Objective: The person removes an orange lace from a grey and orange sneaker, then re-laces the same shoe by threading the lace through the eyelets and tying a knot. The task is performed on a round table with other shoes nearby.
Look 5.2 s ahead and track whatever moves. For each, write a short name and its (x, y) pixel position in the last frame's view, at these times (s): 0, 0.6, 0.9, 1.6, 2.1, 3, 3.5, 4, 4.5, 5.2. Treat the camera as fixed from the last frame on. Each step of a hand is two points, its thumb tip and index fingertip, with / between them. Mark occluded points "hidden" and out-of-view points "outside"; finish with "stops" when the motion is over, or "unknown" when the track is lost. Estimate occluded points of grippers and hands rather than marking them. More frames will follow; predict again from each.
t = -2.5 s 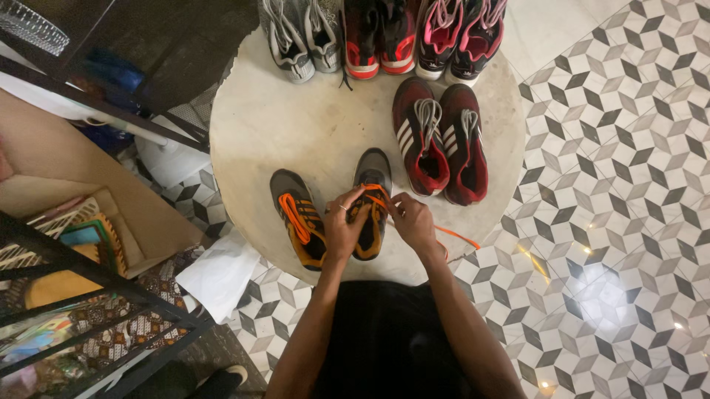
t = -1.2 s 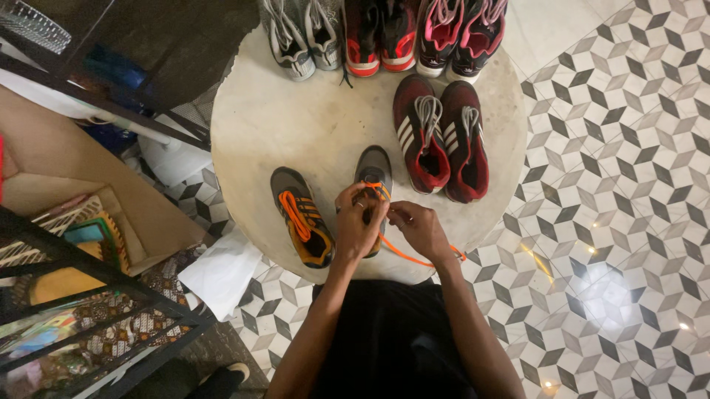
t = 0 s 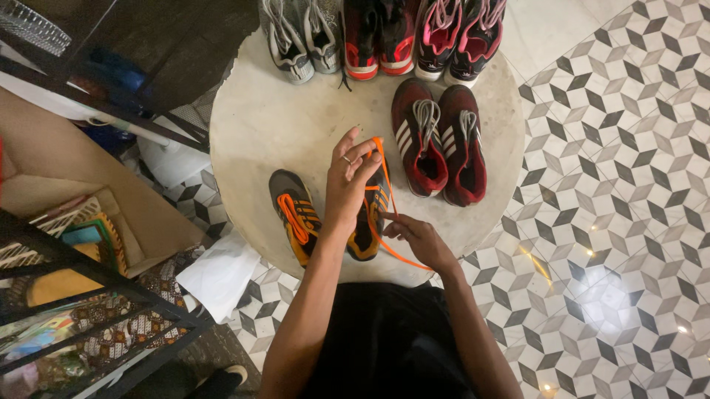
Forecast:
orange shoelace: (384, 183) (382, 191) (378, 190) (376, 189) (377, 192) (370, 190) stops
left hand: (376, 157)/(377, 143) (366, 185)/(366, 180) (367, 201)/(367, 196) (370, 201)/(371, 193) (367, 200)/(368, 196) (345, 180)/(343, 179) (348, 184)/(347, 183) stops
right hand: (398, 227)/(385, 213) (394, 218)/(389, 212) (394, 203)/(394, 200) (383, 195)/(389, 193) (373, 202)/(385, 195) (368, 198)/(377, 183) (365, 179)/(375, 158) (380, 151)/(379, 148) (373, 197)/(380, 192) (365, 208)/(372, 195)

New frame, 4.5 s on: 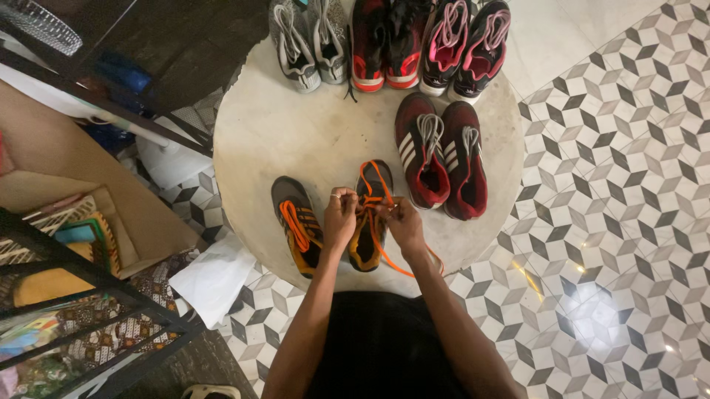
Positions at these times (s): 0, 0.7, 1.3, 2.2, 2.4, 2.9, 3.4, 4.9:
left hand: (354, 194)/(353, 194) (357, 199)/(355, 199) (339, 194)/(339, 194) (366, 207)/(361, 203) (361, 207)/(359, 207) (316, 186)/(314, 186) (363, 207)/(362, 206) (367, 212)/(367, 213)
right hand: (379, 209)/(386, 205) (371, 221)/(378, 208) (374, 227)/(396, 205) (377, 224)/(392, 212) (378, 226)/(391, 211) (378, 226)/(389, 212) (378, 226)/(391, 213) (369, 227)/(392, 212)

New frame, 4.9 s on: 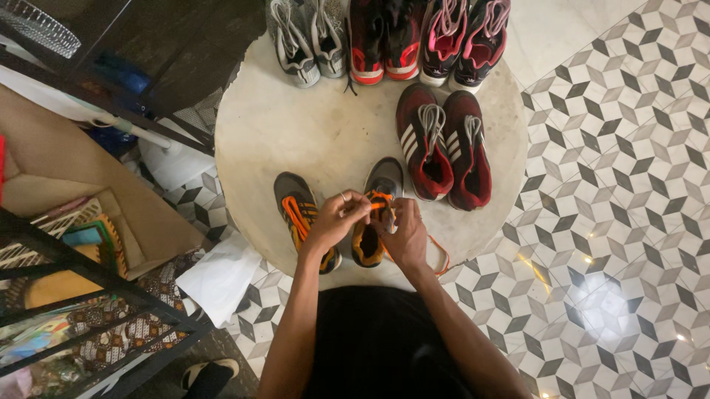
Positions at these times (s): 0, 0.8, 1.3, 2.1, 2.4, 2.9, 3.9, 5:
left hand: (369, 206)/(370, 208) (350, 202)/(347, 198) (366, 201)/(354, 201) (366, 202)/(364, 207) (365, 199)/(365, 205) (354, 206)/(351, 213) (261, 190)/(268, 191) (325, 207)/(326, 205)
right hand: (372, 222)/(395, 205) (382, 232)/(383, 219) (393, 224)/(393, 221) (408, 207)/(397, 213) (404, 202)/(394, 207) (409, 216)/(407, 226) (514, 247)/(503, 248) (444, 219)/(443, 213)

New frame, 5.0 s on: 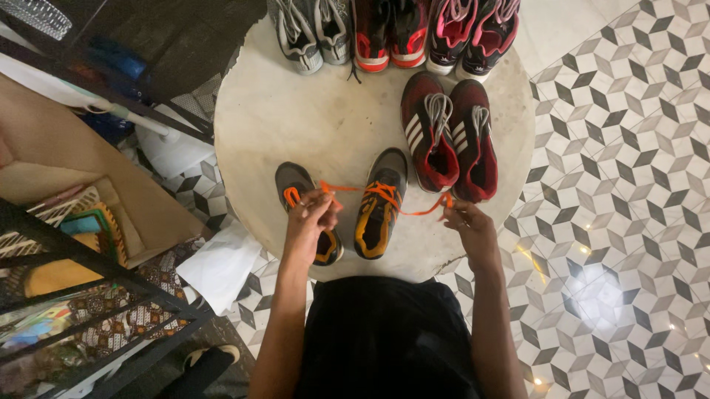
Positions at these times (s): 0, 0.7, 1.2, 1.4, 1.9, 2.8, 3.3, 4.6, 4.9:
left hand: (327, 199)/(328, 196) (363, 196)/(363, 198) (365, 192)/(367, 192) (366, 192)/(366, 194) (373, 199)/(372, 196) (359, 188)/(363, 190) (370, 195)/(365, 193) (350, 193)/(367, 199) (351, 191)/(365, 202)
right hand: (447, 212)/(446, 206) (383, 215)/(385, 204) (378, 212)/(381, 198) (377, 212)/(381, 199) (377, 210)/(379, 199) (410, 208)/(409, 206) (428, 221)/(432, 209) (384, 208)/(386, 201) (412, 217)/(415, 213)

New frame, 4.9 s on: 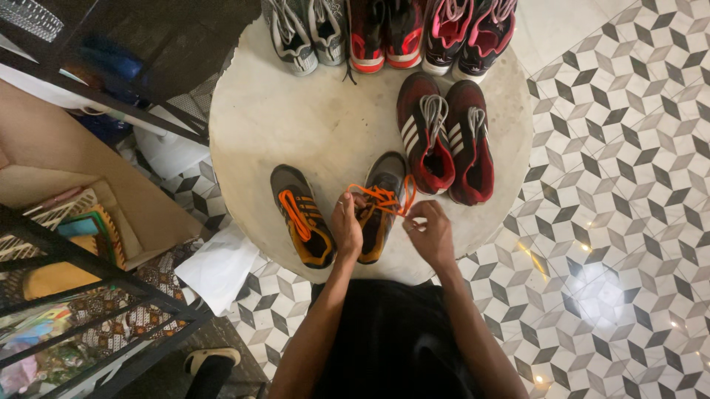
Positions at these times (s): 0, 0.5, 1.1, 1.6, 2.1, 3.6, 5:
left hand: (346, 193)/(361, 204) (363, 195)/(363, 198) (367, 195)/(364, 199) (368, 197)/(365, 201) (369, 196)/(365, 200) (366, 196)/(364, 200) (388, 153)/(398, 148)
right hand: (408, 219)/(411, 215) (427, 229)/(428, 217) (392, 221)/(397, 216) (403, 232)/(406, 227) (402, 236)/(404, 232) (402, 223)/(398, 223) (396, 222)/(389, 217)

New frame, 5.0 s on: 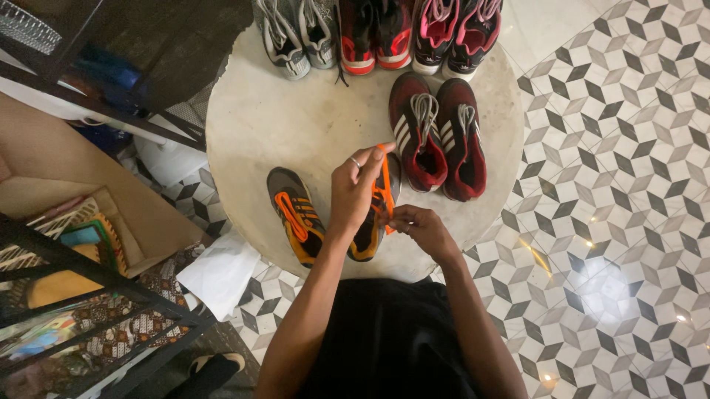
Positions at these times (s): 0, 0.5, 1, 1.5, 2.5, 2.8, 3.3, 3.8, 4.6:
left hand: (378, 151)/(389, 147) (379, 188)/(378, 190) (378, 206)/(372, 205) (373, 211)/(376, 205) (374, 207)/(373, 203) (371, 199)/(368, 196) (343, 191)/(343, 188) (324, 181)/(315, 176) (358, 183)/(350, 186)
right hand: (391, 221)/(385, 217) (397, 215)/(396, 210) (391, 212)/(393, 204) (389, 212)/(390, 205) (387, 213)/(389, 209) (386, 213)/(390, 206) (371, 220)/(389, 206) (374, 219)/(389, 207) (373, 220)/(388, 212)

